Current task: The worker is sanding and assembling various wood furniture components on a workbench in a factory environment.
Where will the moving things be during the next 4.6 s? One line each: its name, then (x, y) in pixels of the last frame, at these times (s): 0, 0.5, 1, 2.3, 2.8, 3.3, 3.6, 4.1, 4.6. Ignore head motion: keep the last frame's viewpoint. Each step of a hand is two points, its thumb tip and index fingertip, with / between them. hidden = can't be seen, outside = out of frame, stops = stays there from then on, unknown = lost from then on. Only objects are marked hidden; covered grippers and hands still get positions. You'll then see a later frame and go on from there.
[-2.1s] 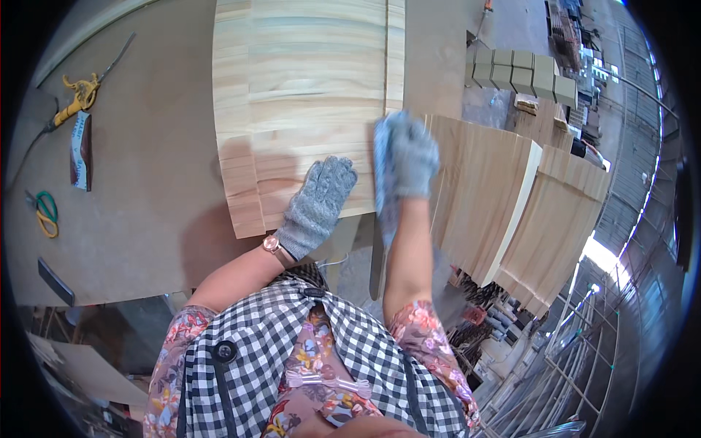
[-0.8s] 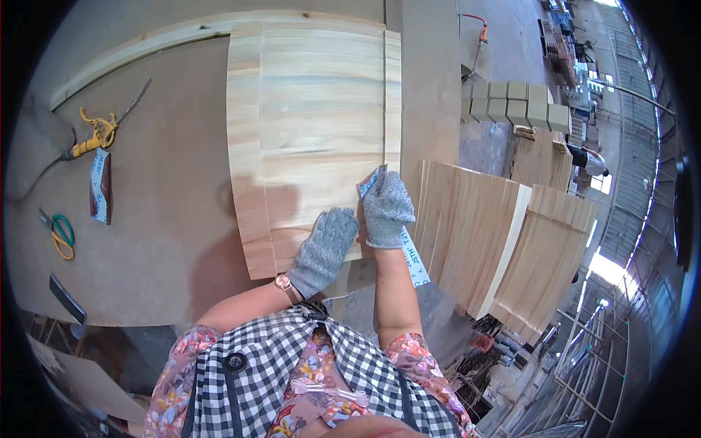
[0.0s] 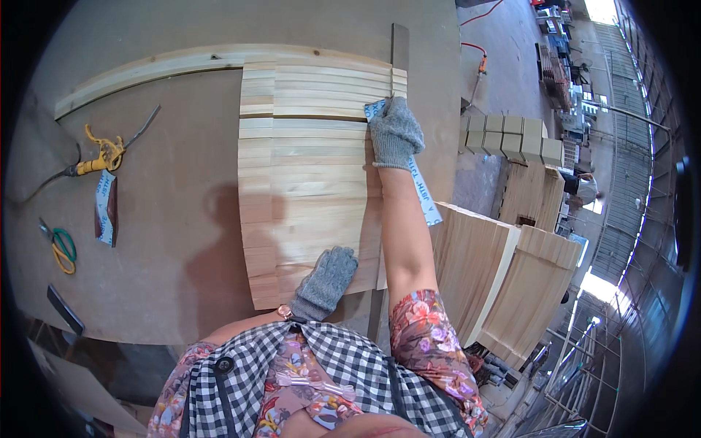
blue-backed sandpaper sheet: (407, 159) (382, 203) (374, 99) (393, 193) (379, 236) (391, 177) (374, 235) (372, 229) (417, 260)
left hand: (341, 282)/(352, 259) (355, 266)/(360, 230) (357, 59)/(348, 46) (366, 67)/(353, 54) (349, 65)/(337, 55) (363, 70)/(350, 65) (337, 80)/(332, 67) (320, 208)/(334, 176) (365, 282)/(385, 255)
right hand: (380, 107)/(387, 115) (394, 168)/(398, 179) (388, 64)/(392, 73) (385, 151)/(389, 156) (371, 205)/(373, 212) (380, 144)/(385, 145) (361, 203)/(366, 212) (361, 191)/(364, 199) (407, 226)/(411, 226)

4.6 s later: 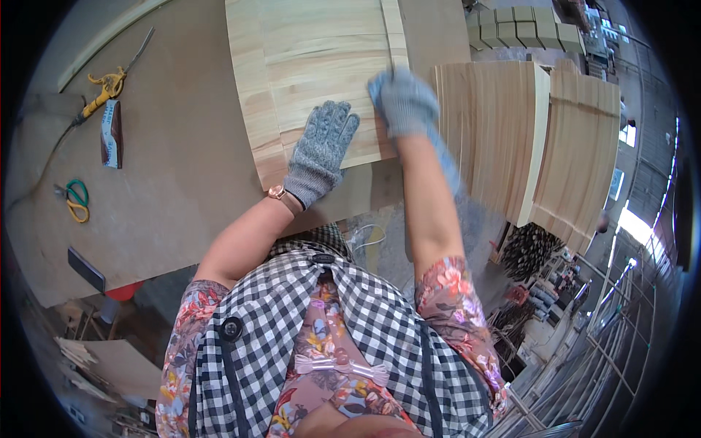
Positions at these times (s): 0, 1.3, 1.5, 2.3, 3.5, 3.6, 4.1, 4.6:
blue-backed sandpaper sheet: (414, 131) (414, 296) (420, 304) (417, 298) (417, 340) (431, 355) (425, 370) (421, 377)
left hand: (345, 165)/(357, 119) (358, 288)/(377, 267) (358, 291)/(376, 272) (360, 280)/(370, 258) (324, 271)/(306, 254) (326, 270)/(308, 253) (333, 281)/(304, 258) (335, 279)/(302, 256)
right hand: (387, 86)/(396, 88) (407, 267)/(410, 269) (407, 272)/(409, 274) (404, 265)/(409, 263) (515, 282)/(509, 284) (517, 306)/(511, 308) (504, 332)/(497, 333) (494, 329)/(486, 329)

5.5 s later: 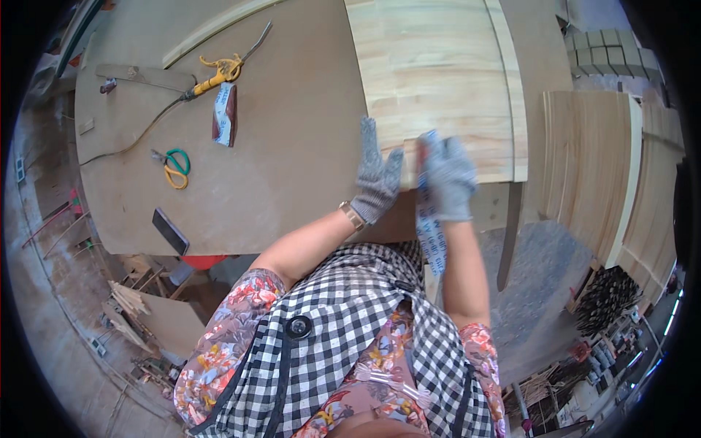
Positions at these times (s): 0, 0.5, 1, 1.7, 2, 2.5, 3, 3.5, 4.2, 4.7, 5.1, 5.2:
blue-backed sandpaper sheet: (428, 203) (490, 132) (507, 127) (465, 8) (542, 153) outside (401, 238) (450, 219) (457, 288) (541, 225) (514, 239) (517, 234)
left hand: (398, 154)/(369, 124) (429, 173)/(418, 139) (458, 210)/(449, 169) unknown
right hand: (430, 149)/(434, 150) (464, 69)/(471, 74) (513, 67)/(520, 71) outside (566, 90)/(565, 98) outside (414, 182)/(419, 185) (459, 172)/(464, 168) (487, 260)/(491, 259) (537, 159)/(541, 166) (526, 196)/(532, 200) (530, 204)/(537, 207)

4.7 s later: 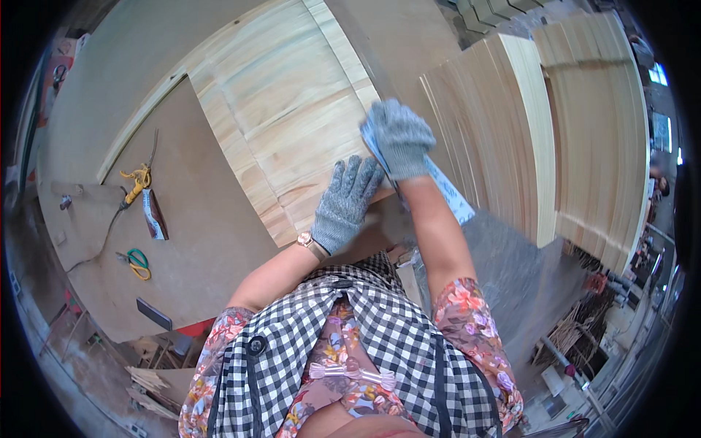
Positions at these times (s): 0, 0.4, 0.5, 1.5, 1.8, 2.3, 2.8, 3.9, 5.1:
blue-backed sandpaper sheet: (416, 170) (398, 197) (400, 190) (406, 219) (414, 229) (390, 190) (375, 199) (225, 140) (248, 199)
left hand: (362, 204)/(376, 173) (364, 211)/(382, 184) (368, 214)/(387, 189) (373, 243)/(392, 222) (357, 227)/(373, 197) (370, 211)/(376, 179) (314, 242)/(312, 209) (313, 244)/(314, 229) (307, 245)/(307, 233)
right hand: (372, 116)/(382, 119) (388, 154)/(397, 152) (399, 157)/(408, 155) (403, 165)/(415, 152) (415, 175)/(420, 167) (384, 150)/(391, 135) (359, 189)/(373, 157) (221, 172)/(222, 169) (243, 219)/(241, 214)

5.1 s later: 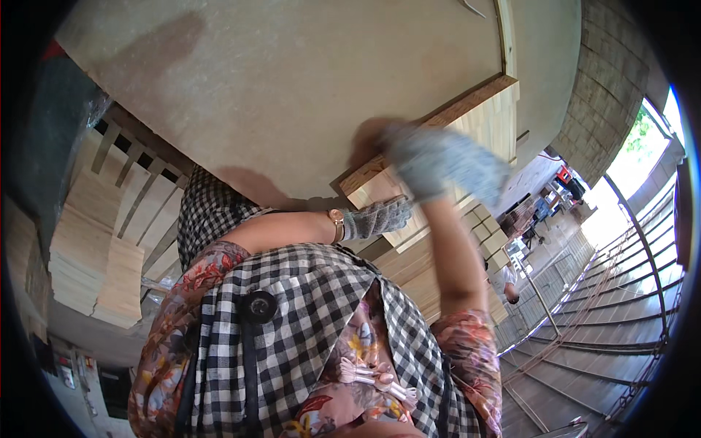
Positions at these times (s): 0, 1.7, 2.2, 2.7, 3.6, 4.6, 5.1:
blue-backed sandpaper sheet: (466, 164) (591, 156) (395, 186) (429, 213) (459, 196) stops
bundle of pale wooden slats: (449, 153) (449, 153) (449, 153) (449, 153) (504, 131) (527, 128) (539, 131)
left hand: (394, 220)/(408, 211) (401, 249)/(421, 241) (239, 265)/(245, 260) (373, 213)/(392, 202) (607, 103)/(621, 77) (588, 88)/(579, 73) (610, 116)/(611, 108)
right hand: (395, 144)/(393, 135) (551, 106)/(545, 92) (321, 187)/(325, 186) (432, 221)/(429, 207) (547, 287)/(552, 281) (549, 215)/(556, 200) (548, 204)/(541, 200)

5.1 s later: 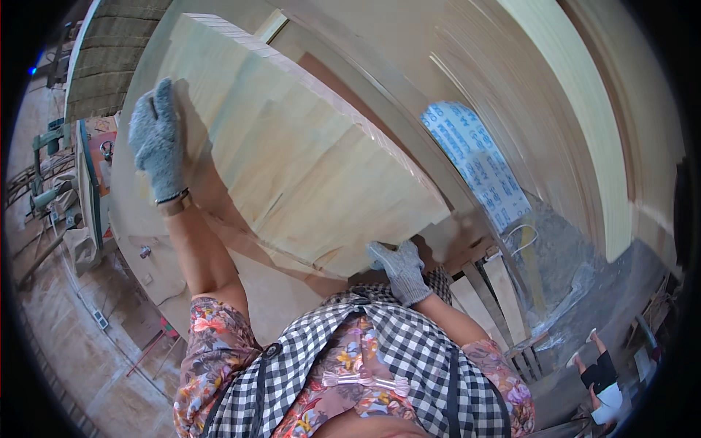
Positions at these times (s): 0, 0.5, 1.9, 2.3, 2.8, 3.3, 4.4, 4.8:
blue-backed sandpaper sheet: (478, 164) (478, 164) (478, 164) (478, 164) (478, 164) hidden (229, 243) (216, 225)
bundle of pale wooden slats: (301, 153) (314, 151) (322, 237) (165, 230) (162, 222) (105, 205) (98, 240) (94, 247)
thin dark wooden strip: (471, 208) (471, 208) (471, 208) (471, 208) (471, 208) (471, 208) (273, 218) (301, 180)
left hand: (173, 94)/(162, 89) (243, 89)/(213, 85) (340, 285)/(332, 261) (272, 271)/(270, 261) (236, 262)/(236, 245) (137, 214)/(130, 206) (49, 190)/(58, 190) (45, 199)/(51, 198)
right hand: (368, 253)/(373, 241) (406, 205)/(413, 203) (429, 157)/(435, 113) (203, 160)/(243, 121) (153, 212)/(175, 166) (131, 206)/(136, 166) (210, 230)/(229, 199) (211, 209)/(216, 182)

